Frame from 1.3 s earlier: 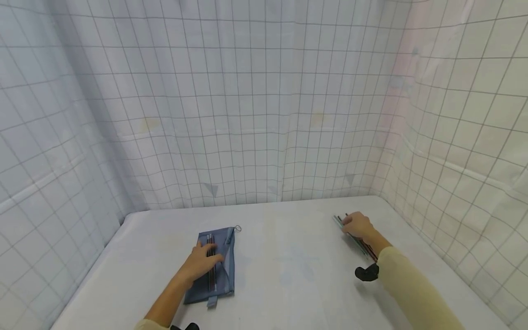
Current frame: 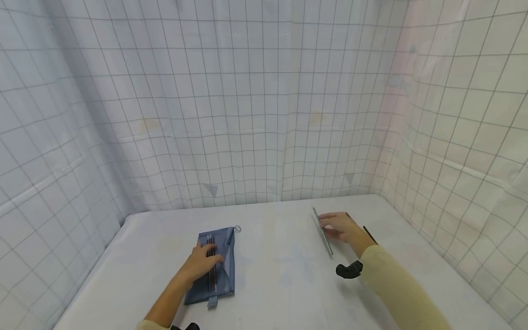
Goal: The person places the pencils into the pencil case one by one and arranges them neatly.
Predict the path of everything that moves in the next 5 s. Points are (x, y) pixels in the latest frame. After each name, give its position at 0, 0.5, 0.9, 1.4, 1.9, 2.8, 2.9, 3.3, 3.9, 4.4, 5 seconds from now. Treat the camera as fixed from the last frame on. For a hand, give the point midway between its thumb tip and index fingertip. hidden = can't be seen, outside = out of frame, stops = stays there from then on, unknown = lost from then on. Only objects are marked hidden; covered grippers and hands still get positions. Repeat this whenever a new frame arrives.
light green pencil: (323, 232) (307, 235) (292, 239) (269, 245) (252, 253) (228, 260) (226, 261) hidden hidden hidden hidden
right hand: (311, 223) (295, 225) (281, 229) (258, 235) (240, 243) (219, 249) (218, 249) (215, 249) (221, 244) (230, 239) (247, 231)

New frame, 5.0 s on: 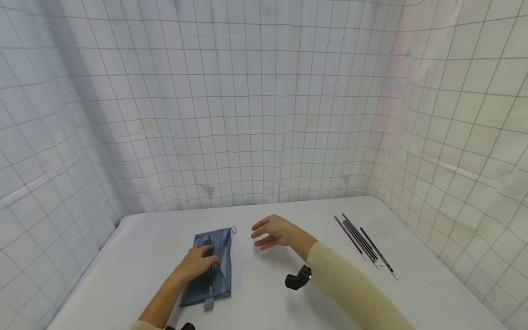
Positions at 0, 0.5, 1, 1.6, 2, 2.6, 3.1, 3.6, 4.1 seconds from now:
right hand: (244, 232) (261, 227) (281, 224) (294, 223) (308, 221) (331, 221) (339, 229) stops

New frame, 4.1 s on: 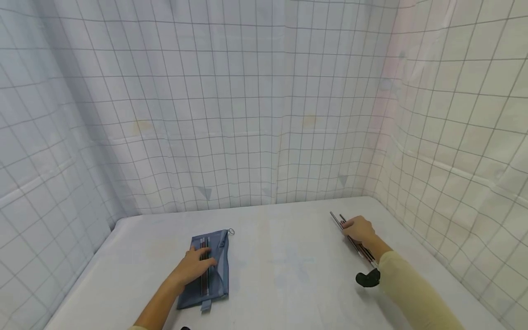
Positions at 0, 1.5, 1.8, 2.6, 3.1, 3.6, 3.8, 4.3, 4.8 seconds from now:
dark pencil with white tip: (346, 234) (323, 232) (318, 234) (307, 236) (291, 239) (265, 248) (255, 251) (236, 259) (225, 261)
right hand: (335, 230) (313, 227) (309, 228) (297, 230) (280, 235) (255, 241) (245, 245) (226, 254) (215, 254)

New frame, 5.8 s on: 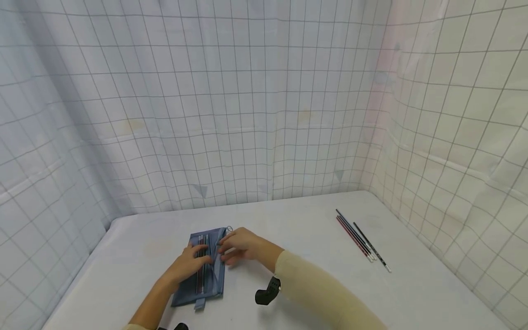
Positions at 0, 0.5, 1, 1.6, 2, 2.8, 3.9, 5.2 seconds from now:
right hand: (212, 245) (228, 238) (245, 230) (261, 228) (273, 224) (301, 214) (339, 226) (337, 225)

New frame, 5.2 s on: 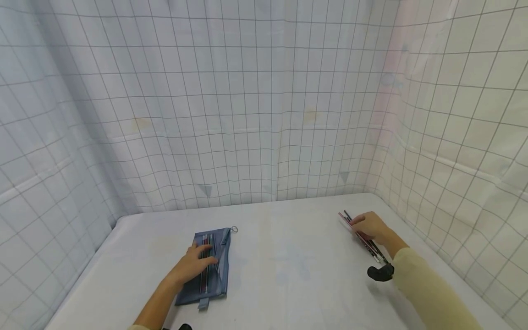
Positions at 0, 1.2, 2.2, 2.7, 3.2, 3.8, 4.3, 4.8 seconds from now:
red pencil with white tip: (357, 235) (326, 236) (304, 240) (286, 243) (264, 246) (241, 257) (226, 260) hidden
right hand: (342, 227) (313, 224) (291, 228) (273, 230) (252, 234) (228, 246) (214, 248) (210, 247)

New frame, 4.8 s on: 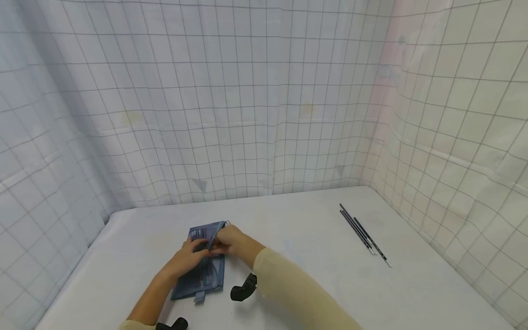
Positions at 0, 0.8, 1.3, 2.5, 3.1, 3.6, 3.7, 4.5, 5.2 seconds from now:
right hand: (205, 242) (216, 234) (229, 227) (278, 209) (296, 207) (312, 205) (316, 205) (340, 212) (341, 222)

